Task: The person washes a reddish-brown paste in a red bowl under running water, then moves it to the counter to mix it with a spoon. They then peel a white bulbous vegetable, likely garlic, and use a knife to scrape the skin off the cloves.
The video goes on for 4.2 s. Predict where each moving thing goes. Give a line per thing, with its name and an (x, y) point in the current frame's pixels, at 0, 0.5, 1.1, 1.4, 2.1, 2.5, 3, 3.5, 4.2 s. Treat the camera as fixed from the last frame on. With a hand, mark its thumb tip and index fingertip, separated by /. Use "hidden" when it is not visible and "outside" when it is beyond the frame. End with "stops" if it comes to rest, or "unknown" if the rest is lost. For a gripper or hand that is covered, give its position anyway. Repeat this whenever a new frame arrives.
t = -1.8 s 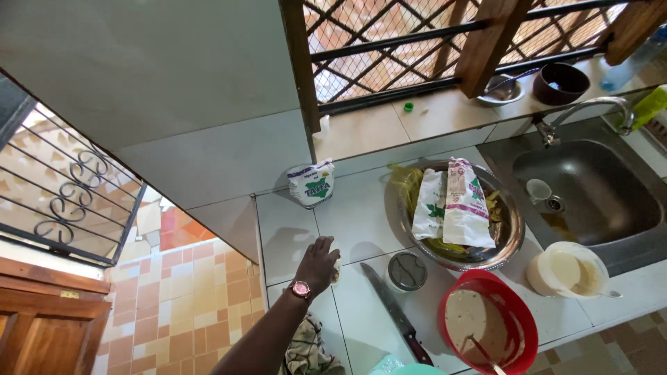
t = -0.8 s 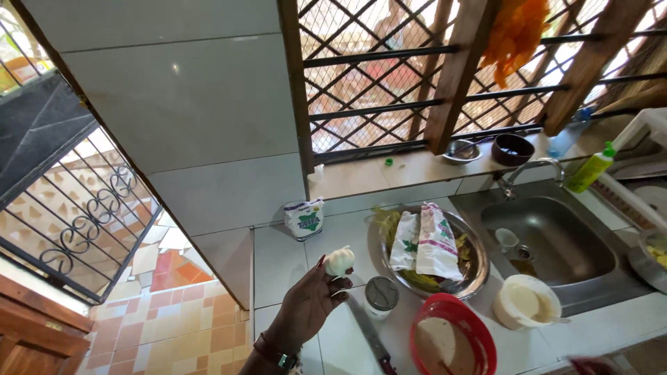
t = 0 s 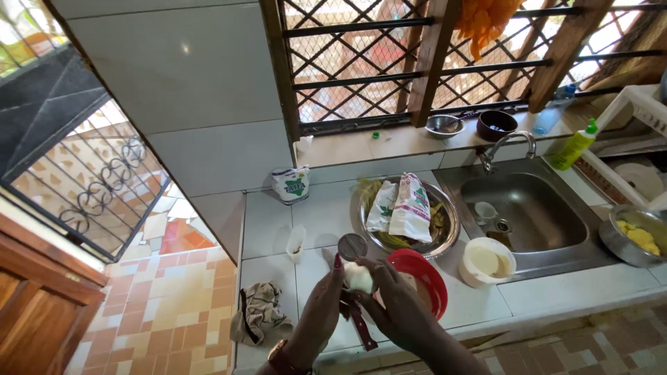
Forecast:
white garlic bulb: (357, 278) (366, 301) (329, 271) (304, 252) (291, 224) (303, 228) (300, 232) (298, 239) (296, 236)
left hand: (338, 265)/(365, 272) (353, 286)/(370, 281) (317, 262)/(320, 281) (292, 244)/(298, 260) (286, 217)/(286, 235) (296, 213)/(292, 233) (299, 228)/(293, 242) (295, 227)/(301, 237) (289, 215)/(290, 248)
right hand: (358, 295)/(358, 263) (365, 314)/(369, 274) (325, 278)/(330, 259) (302, 256)/(304, 242) (292, 222)/(291, 238) (298, 224)/(299, 236) (298, 228)/(294, 226) (309, 230)/(297, 235) (294, 232)/(301, 246)

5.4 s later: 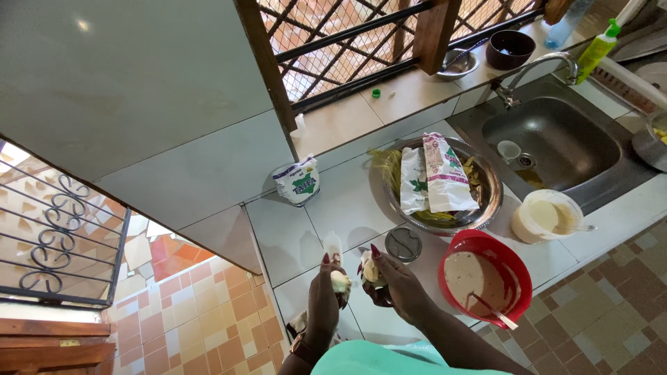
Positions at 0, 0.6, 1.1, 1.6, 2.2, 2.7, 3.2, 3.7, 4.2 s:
white garlic bulb: (340, 281) (352, 296) (355, 309) (354, 302) (324, 255) (329, 256) (334, 258) stops
small cluster of garlic cloves: (371, 270) (363, 264) (367, 273) (375, 276) (390, 276) (388, 279) (382, 277) stops
left hand: (326, 262)/(348, 282) (353, 280)/(361, 278) (357, 292)/(369, 290) (370, 303)/(368, 294) (329, 257)/(327, 248) (342, 256)/(338, 240) (341, 257)/(333, 257) (327, 256)/(331, 249) (337, 247)/(331, 251)
right hand: (375, 253)/(365, 265) (362, 265)/(355, 264) (366, 271)/(357, 258) (376, 273)/(362, 277) (393, 273)/(381, 279) (389, 281)/(380, 281) (388, 275)/(369, 278) (382, 276)/(371, 290) (383, 278)/(372, 293)

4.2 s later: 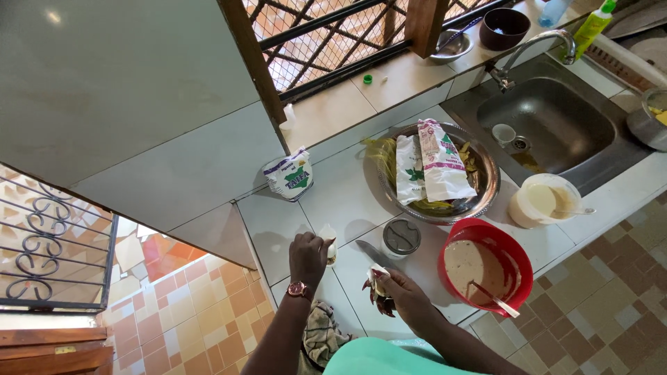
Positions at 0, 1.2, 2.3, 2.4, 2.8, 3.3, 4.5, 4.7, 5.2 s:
small cluster of garlic cloves: (378, 276) (380, 276) (379, 276) (377, 275) (378, 274) (365, 286) (374, 289) (375, 290) (381, 290)
left hand: (330, 243)/(324, 246) (318, 246)/(322, 238) (322, 246)/(324, 243) (327, 245)/(324, 243) (330, 247)/(319, 236) (367, 289)/(373, 281) (307, 244)/(308, 238) (307, 240)/(308, 227) (330, 248)/(320, 233)
right hand: (378, 274)/(367, 289) (379, 274)/(370, 289) (378, 272)/(370, 290) (378, 272)/(370, 289) (377, 272)/(368, 289) (368, 291)/(364, 288) stops

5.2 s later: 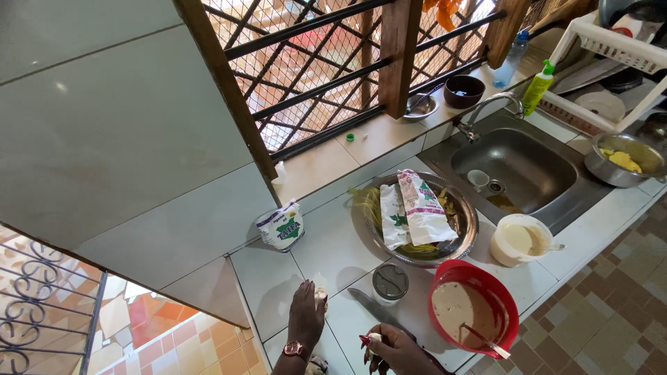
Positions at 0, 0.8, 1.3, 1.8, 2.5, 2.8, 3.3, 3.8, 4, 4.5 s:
small cluster of garlic cloves: (374, 339) (374, 338) (373, 342) (373, 318) (374, 276) (372, 277) (383, 299) (370, 315) (371, 310) (373, 317)
left hand: (323, 299)/(313, 283) (333, 300)/(311, 284) (343, 319)/(323, 288) (334, 296)/(313, 264) (374, 285)/(375, 265) (365, 276)/(367, 272) (375, 293)/(373, 288) (362, 299)/(367, 314) (361, 301)/(370, 310) (367, 311)/(370, 317)

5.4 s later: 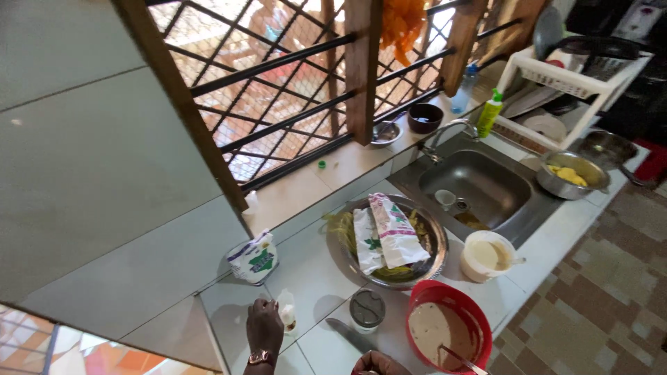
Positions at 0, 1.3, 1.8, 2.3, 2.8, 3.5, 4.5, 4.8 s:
small cluster of garlic cloves: hidden outside (373, 348) (335, 336) (355, 361) (334, 354) (318, 340) (343, 324)
large kitchen knife: (352, 336) (352, 336) (362, 340) (371, 342) (382, 342) (375, 353) (417, 367) (449, 314)
left hand: (276, 305)/(276, 307) (298, 303)/(288, 290) (380, 367)/(371, 332) (328, 337)/(335, 332) (354, 358)/(355, 368) (329, 348)/(338, 350) (309, 344)/(315, 328) (334, 329)/(342, 308)

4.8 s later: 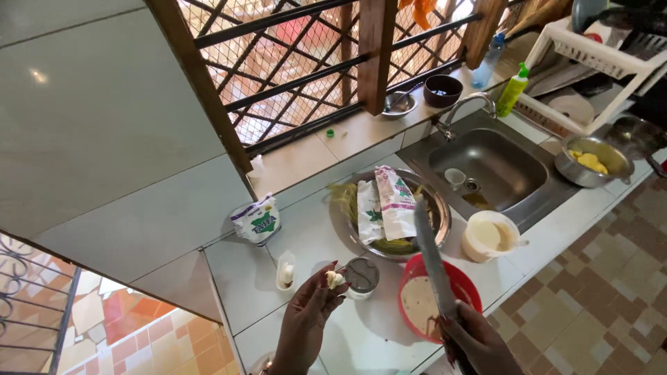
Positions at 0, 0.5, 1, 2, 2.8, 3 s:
small cluster of garlic cloves: (335, 279) (417, 245) (447, 218) (437, 204) (412, 205) (406, 207)
large kitchen knife: (438, 276) (431, 221) (439, 187) (425, 179) (408, 176) (399, 181)
left hand: (324, 282)/(335, 264) (416, 249)/(414, 236) (445, 223)/(440, 213) (438, 208)/(430, 195) (413, 209)/(409, 201) (404, 208)/(403, 201)
right hand: (443, 318)/(433, 317) (440, 255)/(442, 258) (453, 221)/(457, 222) (443, 203)/(442, 215) (418, 203)/(433, 216) (408, 206)/(419, 221)

